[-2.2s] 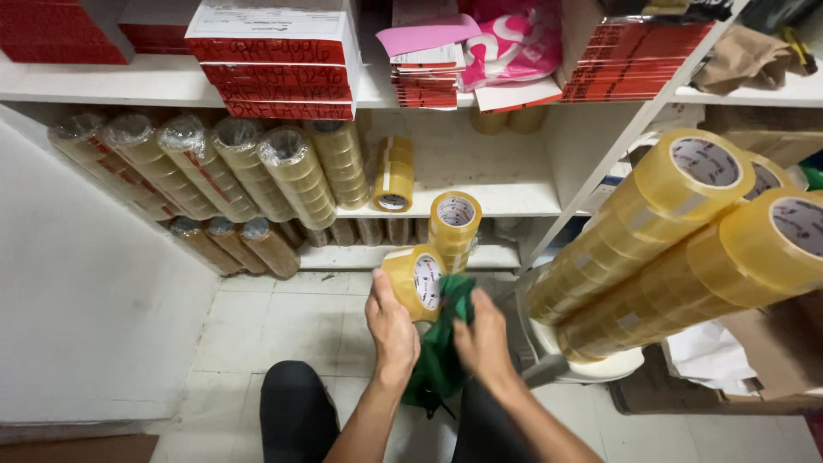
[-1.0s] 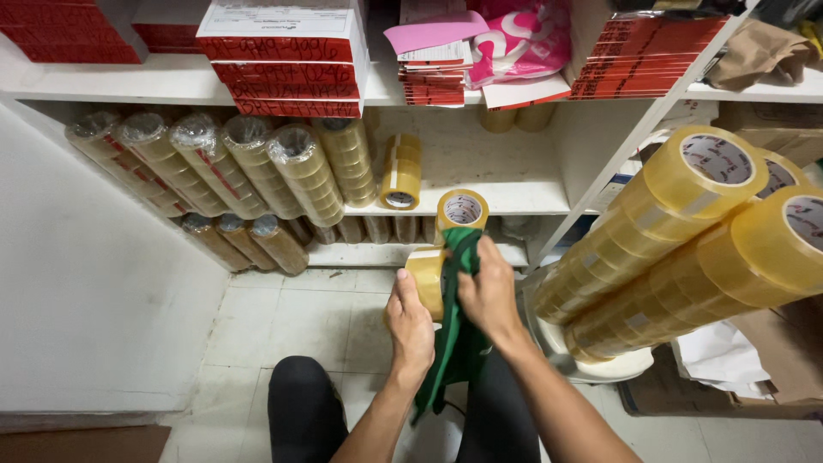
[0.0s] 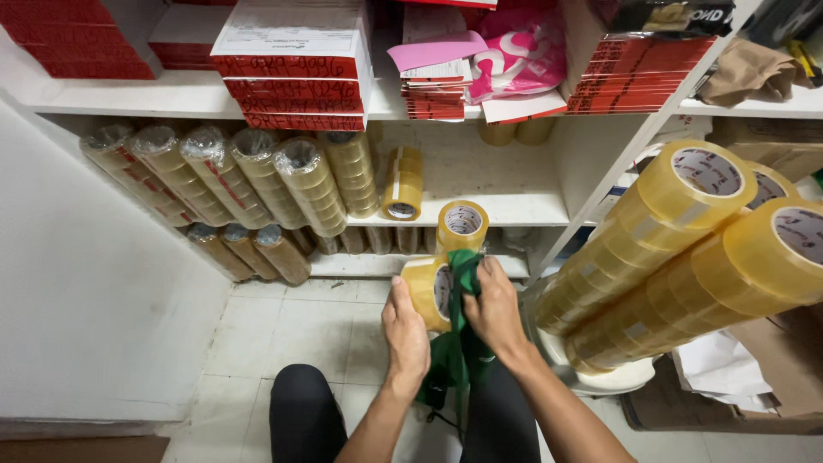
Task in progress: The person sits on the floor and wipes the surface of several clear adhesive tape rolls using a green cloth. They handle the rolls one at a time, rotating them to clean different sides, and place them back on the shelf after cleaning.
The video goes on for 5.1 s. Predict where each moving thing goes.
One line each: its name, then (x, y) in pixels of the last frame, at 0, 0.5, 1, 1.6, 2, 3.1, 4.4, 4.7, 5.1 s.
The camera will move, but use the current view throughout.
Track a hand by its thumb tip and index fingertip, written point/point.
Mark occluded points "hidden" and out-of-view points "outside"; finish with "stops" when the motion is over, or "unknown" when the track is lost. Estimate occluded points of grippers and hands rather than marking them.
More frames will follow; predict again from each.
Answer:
clear yellowish tape roll: (428, 291) (422, 285) (436, 291) (420, 288) (430, 298) (413, 281) (423, 301) (414, 292) (432, 290)
green cloth: (457, 337) (456, 344) (457, 345) (446, 341) (455, 339) (438, 346) (447, 346) (443, 351) (448, 346)
left hand: (394, 281)/(423, 278) (370, 273)/(398, 276) (388, 272)/(413, 274) (390, 275)/(418, 274) (410, 277)/(425, 281) (382, 266)/(403, 266) (399, 293)/(421, 305) (386, 276)/(405, 274) (405, 284)/(423, 284)
right hand: (473, 293)/(472, 286) (460, 309)/(458, 303) (471, 295)/(476, 283) (465, 338)/(455, 314) (466, 282)/(455, 258) (456, 297)/(454, 274) (465, 299)/(456, 275) (463, 315)/(459, 293) (458, 319)/(450, 295)

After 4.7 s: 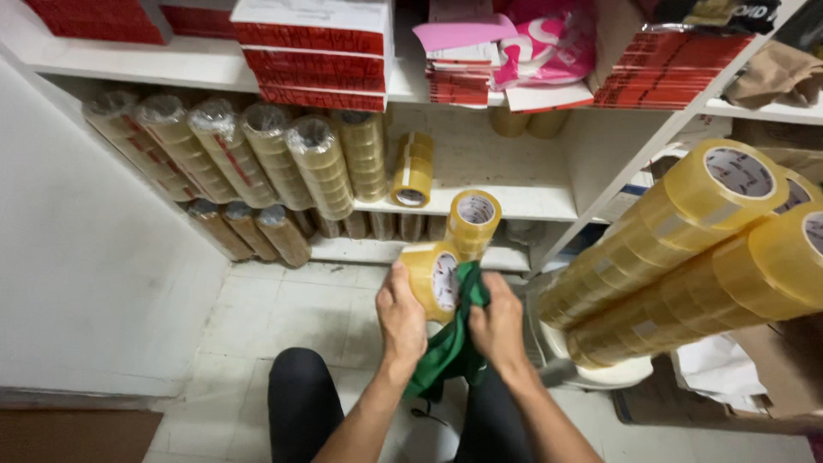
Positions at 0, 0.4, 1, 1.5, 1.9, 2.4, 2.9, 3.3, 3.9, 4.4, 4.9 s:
clear yellowish tape roll: (431, 279) (447, 278) (444, 283) (454, 276) (469, 268) (465, 268) (481, 264) (466, 263) (465, 265) (465, 273) (459, 276)
green cloth: (453, 340) (463, 334) (458, 345) (466, 337) (460, 349) (454, 359) (466, 336) (464, 349) (456, 361) (474, 337) (458, 357)
left hand: (404, 261)/(421, 261) (422, 271)/(437, 271) (423, 262)/(438, 261) (440, 265)/(443, 278) (453, 268)/(439, 252) (475, 260)/(415, 258) (464, 260)/(419, 251) (470, 254)/(417, 249) (456, 236)/(432, 241) (475, 280)/(432, 250) (465, 232)/(450, 243)
right hand: (475, 304)/(472, 282) (474, 308)/(467, 283) (469, 300)/(462, 279) (460, 324)/(446, 318) (463, 283)/(463, 286) (448, 319)/(444, 285) (466, 271)/(463, 276) (445, 307)/(444, 288) (446, 294)/(447, 279) (472, 282)/(466, 280) (445, 308)/(441, 296)

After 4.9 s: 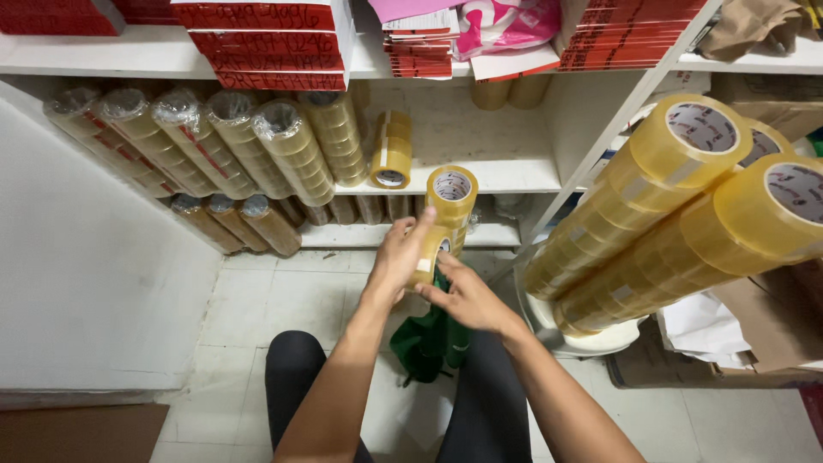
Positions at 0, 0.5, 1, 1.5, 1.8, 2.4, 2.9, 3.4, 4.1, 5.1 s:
clear yellowish tape roll: (431, 255) (443, 250) (430, 258) (442, 249) (435, 260) (436, 254) (443, 249) (434, 265) (427, 266) (418, 276)
green cloth: (432, 334) (446, 319) (440, 321) (446, 319) (438, 334) (441, 331) (451, 317) (440, 340) (434, 343) (423, 346)
left hand: (431, 209)/(422, 222) (452, 259)/(433, 222) (432, 214)/(430, 220) (434, 242)/(433, 213) (430, 211)/(436, 221) (406, 202)/(424, 215) (448, 240)/(440, 217) (435, 213)/(446, 229) (402, 218)/(417, 222) (413, 244)/(412, 243)
right hand: (417, 287)/(413, 275) (455, 238)/(445, 242) (424, 281)/(420, 269) (446, 241)/(438, 248) (424, 278)/(428, 283) (432, 260)/(433, 269) (454, 262)/(447, 256) (432, 271)/(422, 263) (424, 270)/(420, 263) (415, 284)/(409, 282)

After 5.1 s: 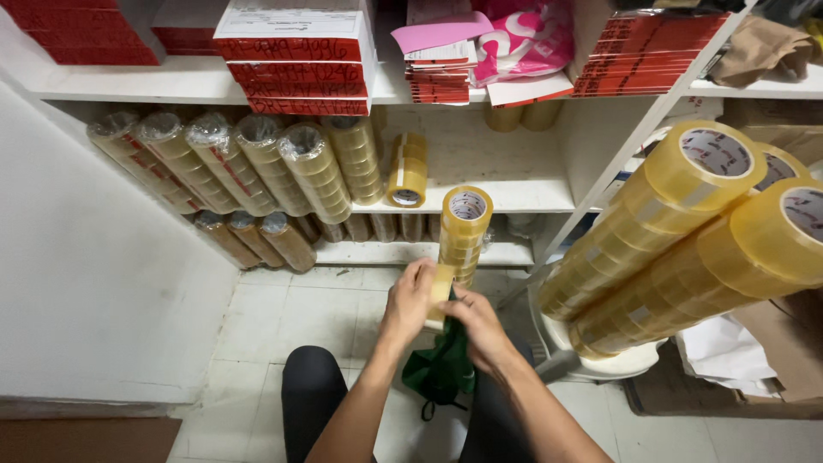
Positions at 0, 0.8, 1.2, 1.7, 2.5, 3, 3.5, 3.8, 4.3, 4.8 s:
clear yellowish tape roll: (437, 293) (434, 309) (429, 301) (440, 283) (413, 284) (421, 287) (428, 296) (424, 301) (415, 302) (411, 295)
green cloth: (441, 363) (436, 361) (428, 369) (437, 352) (444, 331) (442, 335) (447, 355) (436, 369) (444, 349) (435, 353)
left hand: (433, 261)/(431, 260) (435, 284)/(425, 269) (403, 265)/(407, 251) (425, 292)/(429, 280) (394, 260)/(393, 243) (416, 284)/(421, 256) (407, 283)/(414, 256) (404, 291)/(406, 266) (393, 286)/(399, 256) (384, 281)/(388, 256)
right hand: (435, 301)/(428, 298) (443, 320)/(429, 308) (438, 306)/(426, 296) (451, 267)/(441, 272) (465, 279)/(456, 273) (438, 268)/(446, 275) (461, 300)/(467, 311) (434, 322)/(439, 316) (447, 271)/(454, 276) (445, 328)/(444, 315)

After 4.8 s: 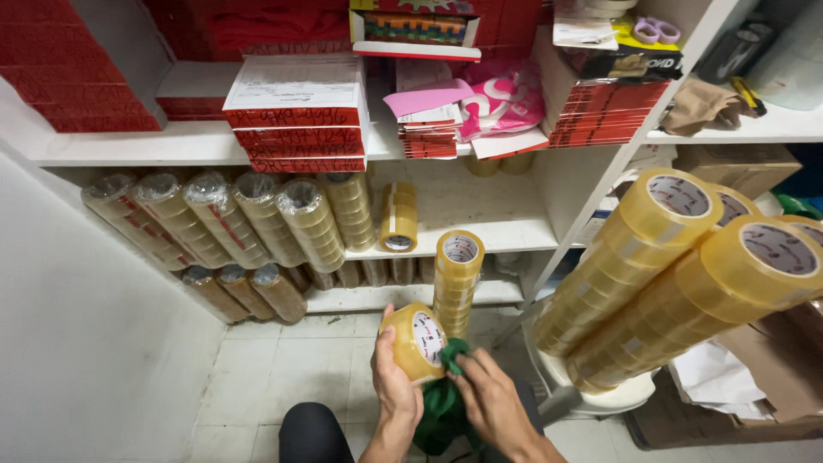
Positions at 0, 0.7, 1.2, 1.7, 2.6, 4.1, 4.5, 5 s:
clear yellowish tape roll: (417, 342) (422, 340) (425, 339) (417, 332) (417, 321) (431, 340) (437, 320) (439, 320)
green cloth: (445, 401) (449, 401) (454, 387) (442, 402) (439, 394) (469, 380) (460, 373) (456, 382)
left hand: (390, 331)/(390, 305) (399, 330)/(394, 303) (418, 332)/(415, 302) (396, 318)/(390, 294) (399, 308)/(393, 284) (392, 309)/(403, 304) (425, 296)/(439, 308) (432, 306)/(441, 310)
right hand: (453, 374)/(450, 361) (456, 334)/(457, 326) (449, 328)/(448, 315) (456, 360)/(453, 347) (451, 360)/(451, 349) (458, 297)/(447, 295) (457, 297)/(459, 288) (453, 319)/(449, 311)

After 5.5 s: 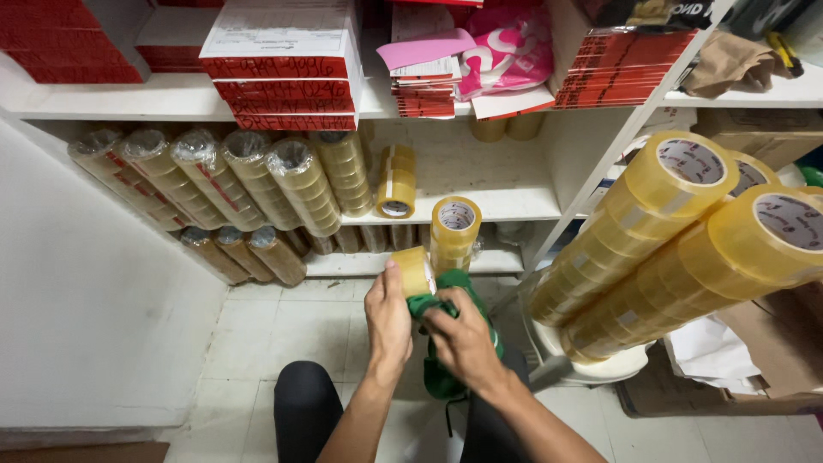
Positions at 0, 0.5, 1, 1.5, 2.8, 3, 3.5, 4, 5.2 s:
clear yellowish tape roll: (413, 275) (430, 291) (429, 305) (440, 287) (437, 299) (438, 294) (427, 296) (435, 274) (426, 281)
green cloth: (445, 337) (451, 328) (441, 345) (461, 324) (460, 322) (460, 323) (437, 344) (459, 325) (436, 347)
left hand: (396, 261)/(418, 266) (404, 275)/(423, 299) (411, 277)/(424, 289) (439, 291)/(443, 281) (425, 278)/(434, 285) (426, 288)/(433, 288) (400, 260)/(419, 265) (430, 277)/(437, 253) (401, 267)/(407, 269)
right hand: (429, 320)/(423, 314) (441, 248)/(437, 252) (430, 283)/(431, 282) (455, 254)/(451, 263) (447, 262)/(450, 262) (435, 247)/(433, 259) (430, 281)/(430, 277) (442, 247)/(444, 246) (437, 309)/(437, 301)

